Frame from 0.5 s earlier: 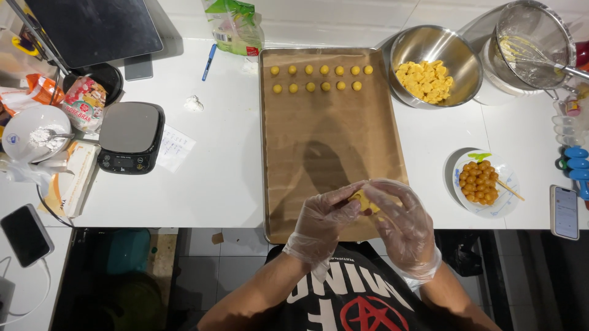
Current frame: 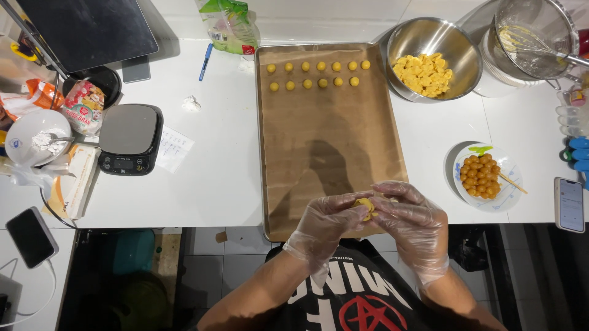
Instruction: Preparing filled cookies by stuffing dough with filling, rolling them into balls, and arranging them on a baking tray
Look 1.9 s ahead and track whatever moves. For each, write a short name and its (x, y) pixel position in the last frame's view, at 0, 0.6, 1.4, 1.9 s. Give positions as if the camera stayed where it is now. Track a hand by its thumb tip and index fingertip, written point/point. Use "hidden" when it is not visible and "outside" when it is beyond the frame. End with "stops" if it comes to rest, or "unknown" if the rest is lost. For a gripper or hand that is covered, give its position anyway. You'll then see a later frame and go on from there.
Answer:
left hand: (368, 210)/(367, 195) (364, 202)/(363, 181) (374, 205)/(370, 191) (363, 199)/(361, 185)

